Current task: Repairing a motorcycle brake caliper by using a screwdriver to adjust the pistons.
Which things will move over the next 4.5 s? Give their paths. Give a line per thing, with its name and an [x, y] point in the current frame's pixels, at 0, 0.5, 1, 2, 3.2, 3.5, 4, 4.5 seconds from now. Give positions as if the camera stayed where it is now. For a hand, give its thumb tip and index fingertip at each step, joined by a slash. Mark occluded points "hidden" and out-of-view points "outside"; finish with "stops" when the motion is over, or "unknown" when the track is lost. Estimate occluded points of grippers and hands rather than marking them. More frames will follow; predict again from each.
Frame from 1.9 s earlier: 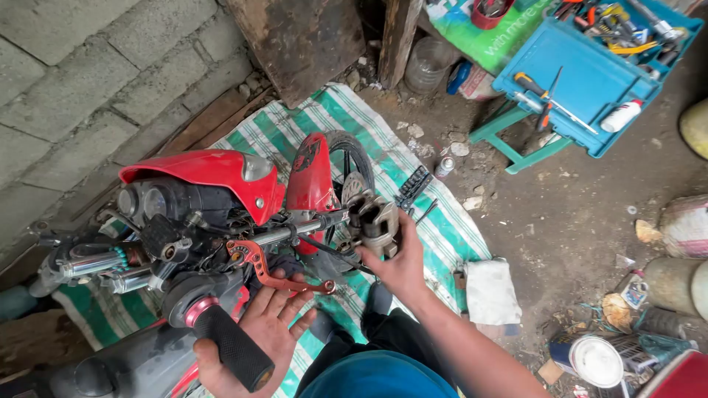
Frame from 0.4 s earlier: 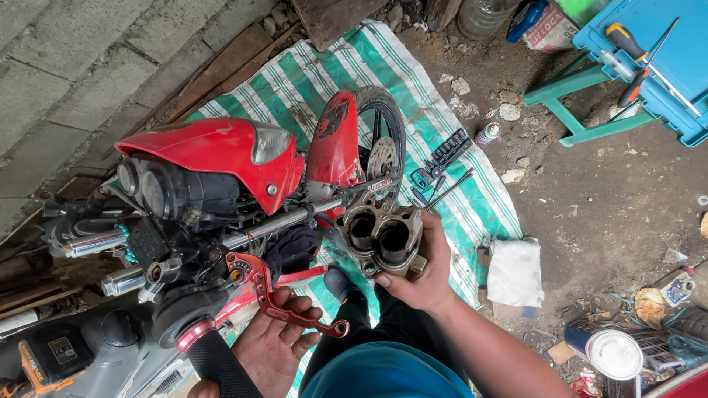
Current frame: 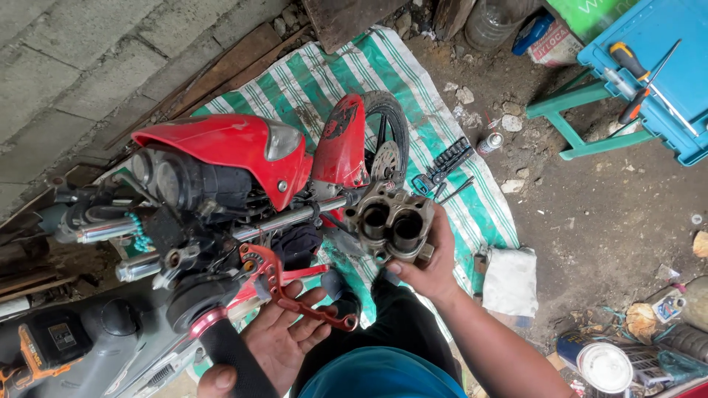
metal twin-piston brake caliper: [393, 227] [396, 254] [373, 321] [354, 327] [347, 305] stops
red brake lever: [283, 301] [264, 343] outside outside outside outside outside outside
motorcycle handlebar with gauges and red cowl: [168, 227] [131, 244] [128, 278] [132, 270] [132, 268] [135, 266] [137, 268] [126, 276]
left hand: [233, 374]/[291, 293] outside/[291, 329] outside outside outside outside outside outside
right hand: [392, 265]/[414, 200] [384, 292]/[408, 236] [356, 352]/[388, 308] [347, 362]/[354, 313] [350, 339]/[355, 284] stops

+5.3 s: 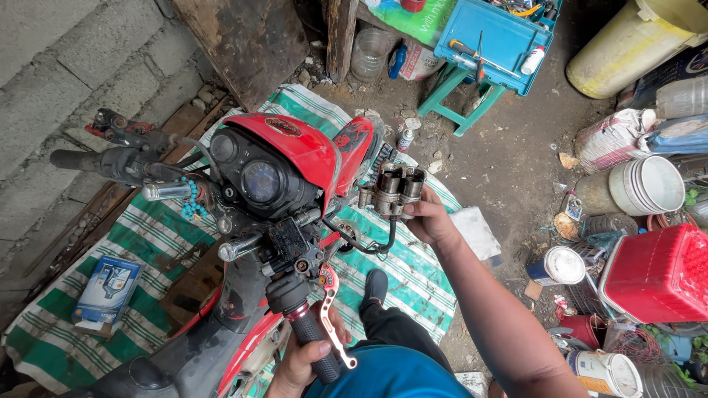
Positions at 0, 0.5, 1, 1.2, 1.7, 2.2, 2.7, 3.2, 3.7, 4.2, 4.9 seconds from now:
metal twin-piston brake caliper: [396, 191] [396, 191] [398, 190] [398, 190] [397, 190] [398, 188] [406, 195] [415, 232] [420, 241] stops
red brake lever: [325, 315] [325, 315] [337, 313] [328, 316] [325, 314] [351, 297] [349, 294] [356, 294] [360, 290] [360, 287] [336, 302]
motorcycle handlebar with gauges and red cowl: [233, 212] [233, 212] [235, 213] [234, 215] [234, 211] [234, 206] [234, 203] [243, 203] [247, 198] stops
left hand: [325, 344]/[337, 311] [325, 344]/[337, 319] [326, 353]/[349, 312] [328, 350]/[343, 325] [330, 347]/[334, 328] [327, 349]/[360, 295] [325, 344]/[358, 291] [334, 343]/[363, 290] [335, 339]/[362, 285] [335, 338]/[367, 285] [340, 332]/[346, 310]
right hand: [408, 211]/[393, 181] [408, 210]/[394, 180] [410, 210]/[394, 179] [409, 210]/[395, 180] [410, 209]/[394, 179] [411, 209]/[395, 178] [410, 224]/[404, 175] [417, 260]/[410, 210] [418, 268]/[416, 221] stops

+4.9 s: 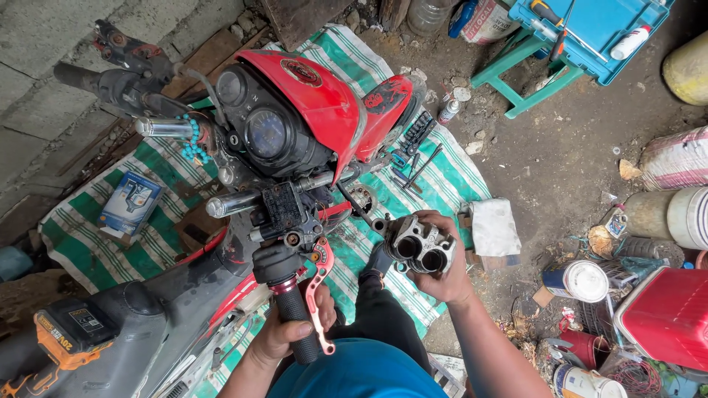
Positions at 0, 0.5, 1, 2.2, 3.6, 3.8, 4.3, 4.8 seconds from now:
metal twin-piston brake caliper: [421, 248] [419, 238] [427, 194] stops
red brake lever: [312, 294] [337, 288] [341, 282] [317, 290] [329, 289] [340, 287] [333, 289] [319, 289]
left hand: [308, 327]/[321, 304] [302, 334]/[348, 285] [305, 331]/[352, 283] [314, 323]/[326, 300] [310, 328]/[340, 288] [311, 331]/[350, 284] [314, 328]/[340, 290] [315, 324]/[331, 296]
right hand: [410, 276]/[422, 222] [412, 272]/[417, 213] [439, 222]/[423, 177] [440, 223]/[422, 178] [439, 227]/[422, 183] stops

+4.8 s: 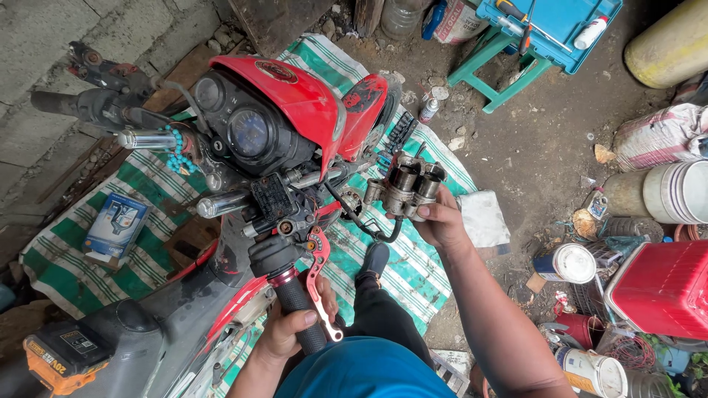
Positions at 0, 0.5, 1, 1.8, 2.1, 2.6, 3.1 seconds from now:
metal twin-piston brake caliper: [410, 187] [408, 189] [435, 181] [461, 135] [447, 144] [422, 146] [394, 172]
red brake lever: [312, 283] [338, 273] [344, 160] [344, 160] [344, 160] hidden hidden
motorcycle handlebar with gauges and red cowl: [225, 167] [223, 168] [227, 168] [214, 160] [211, 160] hidden hidden
left hand: [311, 317]/[324, 289] [309, 324]/[344, 271] [335, 284]/[337, 276] [302, 228]/[314, 222] [408, 214]/[400, 187] [403, 155]/[401, 145] [383, 170]/[380, 163]
right hand: [423, 214]/[402, 174] [419, 215]/[399, 176] [444, 206]/[434, 170] [473, 159]/[454, 122] [461, 164]/[445, 126] [440, 149]/[430, 135] [439, 177]/[433, 170]

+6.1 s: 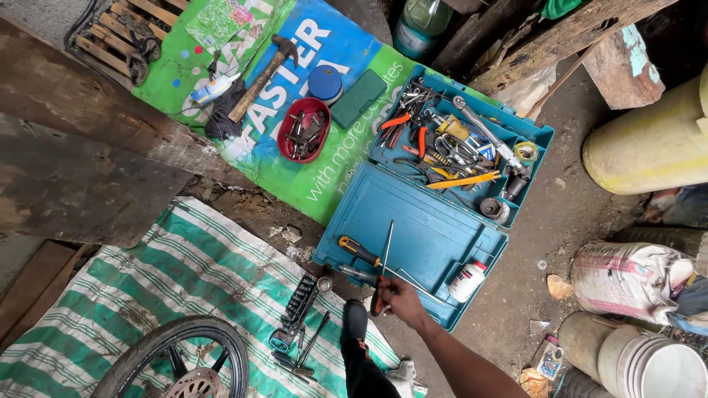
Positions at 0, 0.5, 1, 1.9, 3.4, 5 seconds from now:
metal twin-piston brake caliper: hidden hidden outside [229, 388] [210, 396] hidden
right hand: [384, 294]/[378, 290] [438, 365]/[441, 356] [394, 389]/[399, 382] outside [418, 380]/[407, 371] [482, 177]/[479, 171]

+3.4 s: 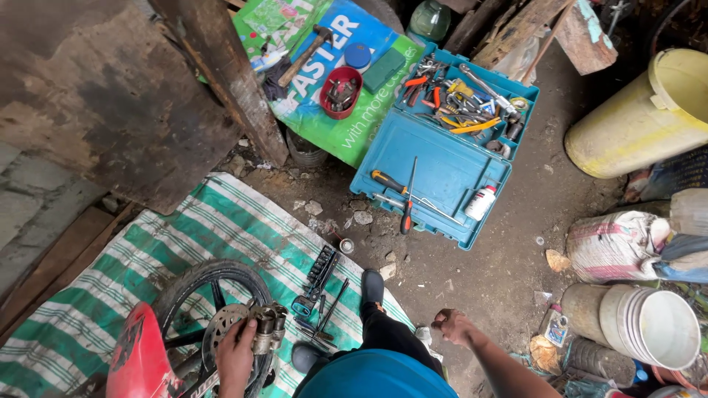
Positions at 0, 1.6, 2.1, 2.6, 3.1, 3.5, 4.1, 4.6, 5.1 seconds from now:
metal twin-piston brake caliper: [267, 327] hidden hidden hidden [242, 360] outside outside outside outside
small yellow-handled screwdriver: hidden hidden [480, 158] [489, 165] [402, 318] outside outside outside outside
right hand: [443, 337]/[432, 332] [486, 159]/[483, 155] [493, 155]/[489, 154] [516, 166]/[511, 162] [387, 304]/[376, 301] outside outside outside outside

